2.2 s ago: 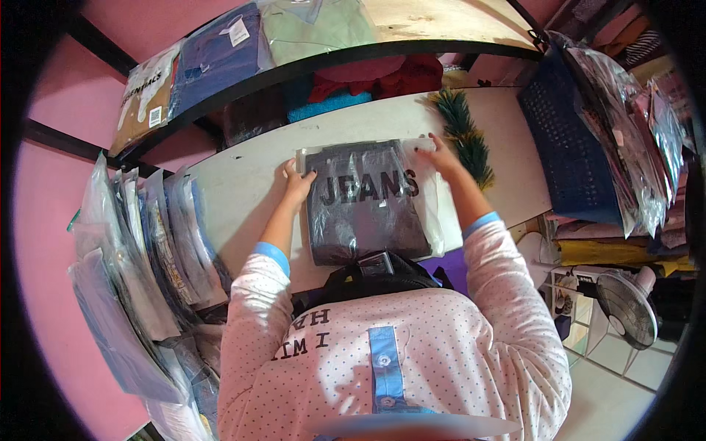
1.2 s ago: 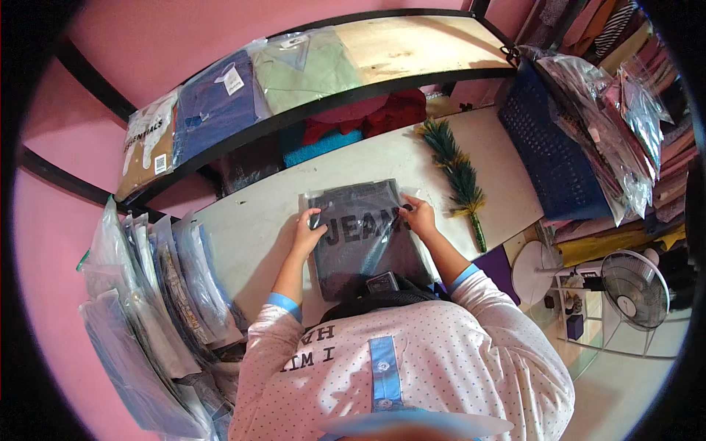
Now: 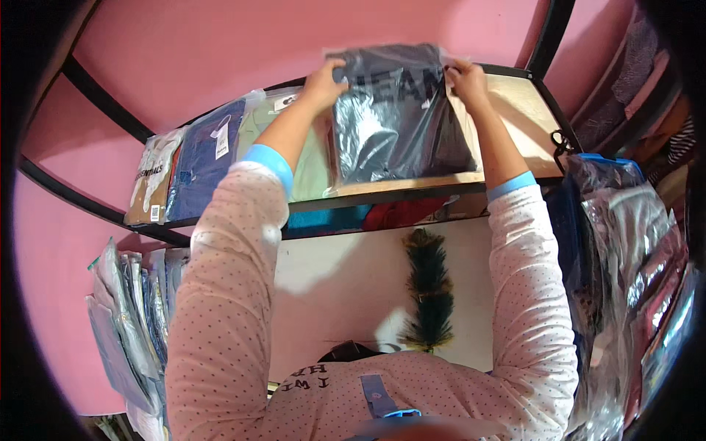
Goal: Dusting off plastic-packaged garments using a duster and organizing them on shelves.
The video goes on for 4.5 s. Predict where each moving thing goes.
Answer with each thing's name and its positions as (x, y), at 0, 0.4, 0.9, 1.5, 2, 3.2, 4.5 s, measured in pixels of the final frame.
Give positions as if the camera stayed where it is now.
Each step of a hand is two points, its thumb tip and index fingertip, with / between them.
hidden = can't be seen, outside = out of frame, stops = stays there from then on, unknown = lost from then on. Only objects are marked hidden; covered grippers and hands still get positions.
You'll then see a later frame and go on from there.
dark garment in clear JEANS bag: (397, 114) (393, 133) (397, 140) stops
blue garment in crown-logo bag: (113, 353) (113, 353) (113, 353) (113, 353) (113, 353) (115, 364) (316, 299)
left hand: (343, 87)/(337, 66) (338, 185)/(337, 180) (333, 195)/(335, 197) (318, 217)/(331, 211) (290, 337)/(276, 316) (119, 314)/(108, 306) (225, 314)/(232, 311)
right hand: (445, 69)/(443, 61) (434, 102)/(438, 93) (430, 110)/(431, 101) (441, 123)/(458, 103) (442, 247)/(449, 224) (378, 310)/(382, 299) (448, 331)/(452, 324)

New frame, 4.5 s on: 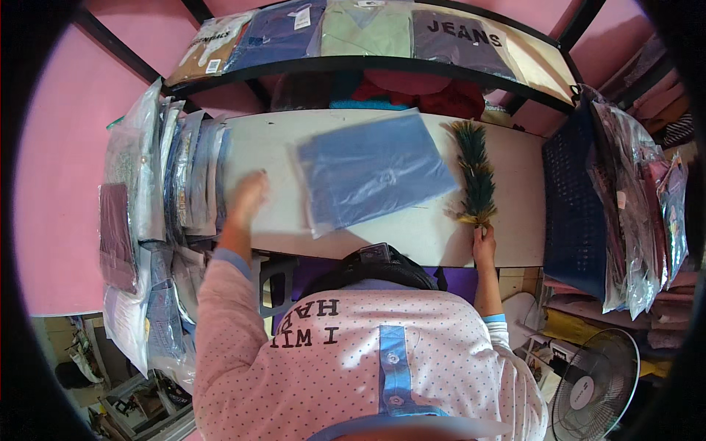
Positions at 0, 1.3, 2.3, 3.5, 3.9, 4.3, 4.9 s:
green and yellow feather duster: (474, 176) (326, 203) (319, 199) (407, 146) (413, 163) (398, 171) (388, 194)
left hand: (258, 174)/(263, 176) (274, 218)/(267, 203) (280, 220)/(280, 205) stops
right hand: (475, 226)/(477, 222) (389, 231)/(399, 224) (381, 219)/(393, 213) (407, 203)/(418, 204) (415, 227)/(425, 228) (410, 237)/(420, 237) (421, 253)/(431, 253)

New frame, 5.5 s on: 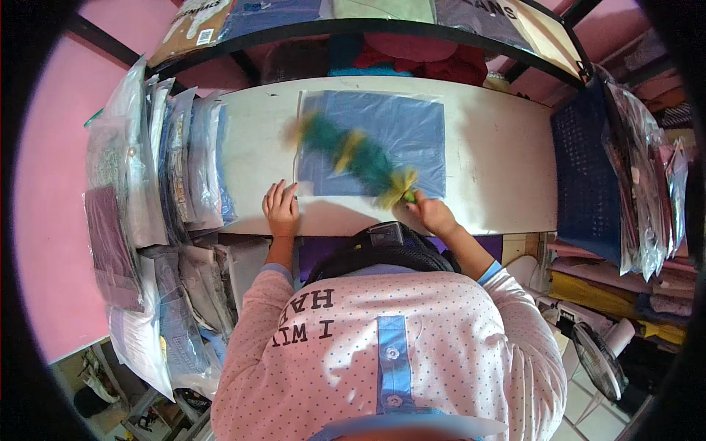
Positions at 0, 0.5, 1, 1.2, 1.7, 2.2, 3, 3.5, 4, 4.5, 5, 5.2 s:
blue garment in crown-logo bag: (372, 144) (372, 144) (372, 144) (372, 144) (372, 144) (372, 144) (372, 144) (368, 131) (382, 127) (363, 134) stops
green and yellow feather duster: (355, 157) (330, 122) (401, 92) (353, 129) (383, 169) (438, 140) (486, 116) (486, 116) (486, 116) (484, 126) (393, 120) (330, 187)
left hand: (292, 198)/(293, 186) (293, 201)/(295, 187) (293, 203)/(296, 188) (292, 203)/(294, 188) (289, 200)/(291, 194) (292, 200)/(292, 190) (285, 162)/(282, 148) (299, 117)/(299, 113) (288, 165)/(295, 156) (300, 175)/(301, 173) (279, 188)/(276, 180) (277, 194)/(269, 181)
right hand: (413, 198)/(423, 194) (380, 170)/(392, 166) (409, 152)/(420, 153) (405, 185)/(416, 182) (430, 217)/(440, 217) (436, 203)/(446, 205) (474, 141)/(479, 140) (435, 100)/(441, 100) (466, 163)/(464, 153) (474, 180)/(485, 172) (424, 184)/(426, 166) (414, 198)/(411, 179)

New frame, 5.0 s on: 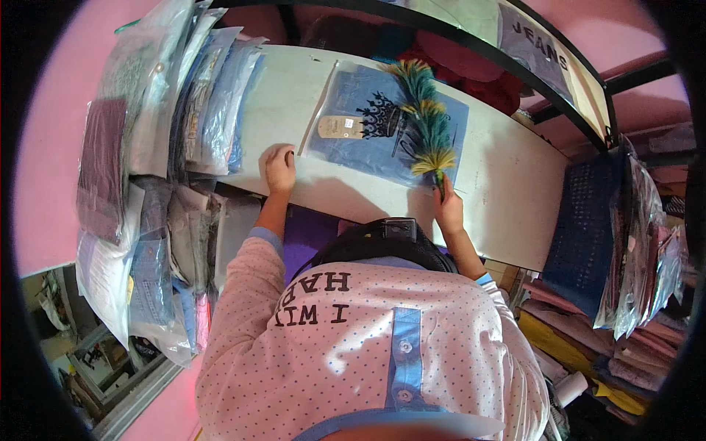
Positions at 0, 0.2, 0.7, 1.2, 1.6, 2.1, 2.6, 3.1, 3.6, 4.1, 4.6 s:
green and yellow feather duster: (428, 121) (349, 168) (388, 130) (353, 151) (366, 120) (348, 114) (419, 115) (470, 141) (400, 175) (444, 140) (401, 123)
right hand: (434, 191)/(441, 175) (422, 202)/(424, 183) (426, 197)/(430, 179) (425, 194)/(426, 177) (425, 176)/(429, 158) (411, 164)/(414, 146) (438, 184)/(447, 180) (450, 205)/(458, 206) (441, 234)/(449, 230) (450, 207)/(458, 208) (423, 189)/(432, 184)

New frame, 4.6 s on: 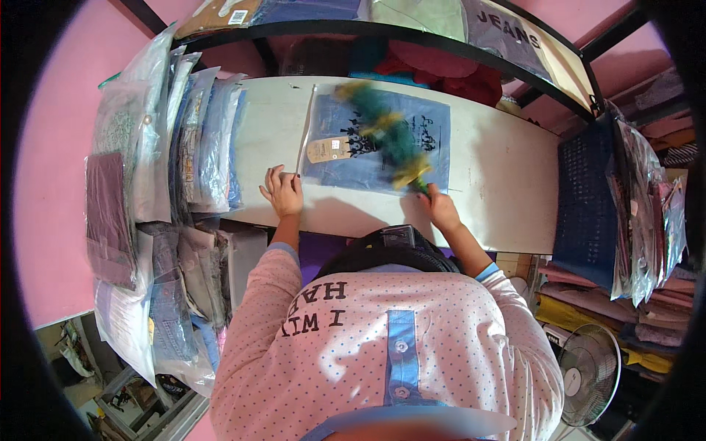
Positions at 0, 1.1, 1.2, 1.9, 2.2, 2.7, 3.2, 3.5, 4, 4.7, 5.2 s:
blue garment in crown-logo bag: (376, 139) (376, 139) (376, 139) (376, 139) (376, 139) (376, 139) (376, 139) (376, 139) (376, 139) (352, 131) (343, 152)
green and yellow feather duster: (386, 135) (420, 131) (404, 138) (372, 189) (440, 203) (409, 157) (408, 120) (363, 143) (442, 142) (491, 145) (491, 145)
left hand: (295, 178)/(293, 178) (293, 178)/(292, 178) (293, 178)/(292, 178) (291, 177)/(289, 178) (290, 177)/(288, 178) (292, 181)/(290, 182) (302, 197)/(299, 197) (304, 199)/(300, 201) (296, 187)/(293, 188) (389, 193)/(382, 187) (314, 212)/(305, 200)
right hand: (420, 195)/(428, 188) (443, 195)/(451, 194) (438, 202)/(446, 199) (433, 239)/(439, 231) (487, 247)/(493, 238) (445, 218)/(453, 214) (414, 183)/(424, 181) (414, 191)/(423, 187) (453, 206)/(462, 203) (479, 177)/(484, 164) (425, 161)/(424, 156)

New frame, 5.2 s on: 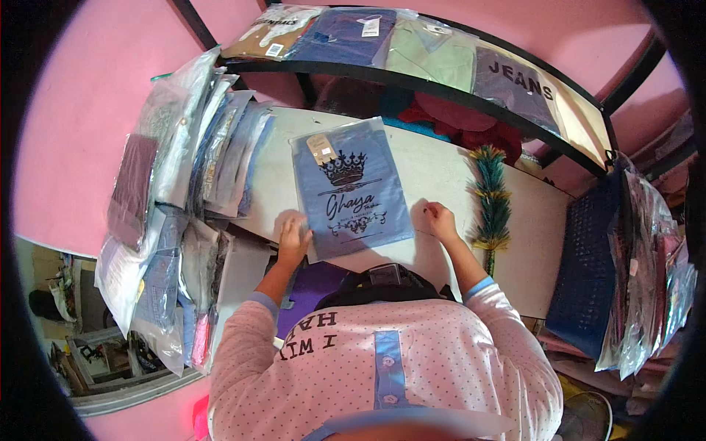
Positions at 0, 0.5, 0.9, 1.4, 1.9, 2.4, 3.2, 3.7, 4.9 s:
blue garment in crown-logo bag: (351, 190) (346, 189) (323, 117) (348, 33) (346, 41) (339, 35) stops
dark maroon garment in clear bag: (131, 190) (131, 190) (131, 190) (131, 190) (131, 190) (131, 190) (131, 190) (131, 190) (155, 146)
left hand: (312, 238)/(307, 226) (318, 212)/(312, 201) (296, 157)/(288, 139) (305, 41)/(300, 23) (296, 60)/(302, 51) (294, 55)/(296, 48) (290, 206)/(290, 191) (244, 192)/(245, 177) (121, 159)/(122, 145)
right hand: (425, 209)/(426, 204) (373, 189)/(374, 173) (363, 135)/(362, 120) (384, 31)/(398, 23) (380, 51)/(387, 37) (364, 50)/(367, 40) (404, 206)/(404, 192) (409, 208)/(407, 195) (503, 239)/(511, 233)

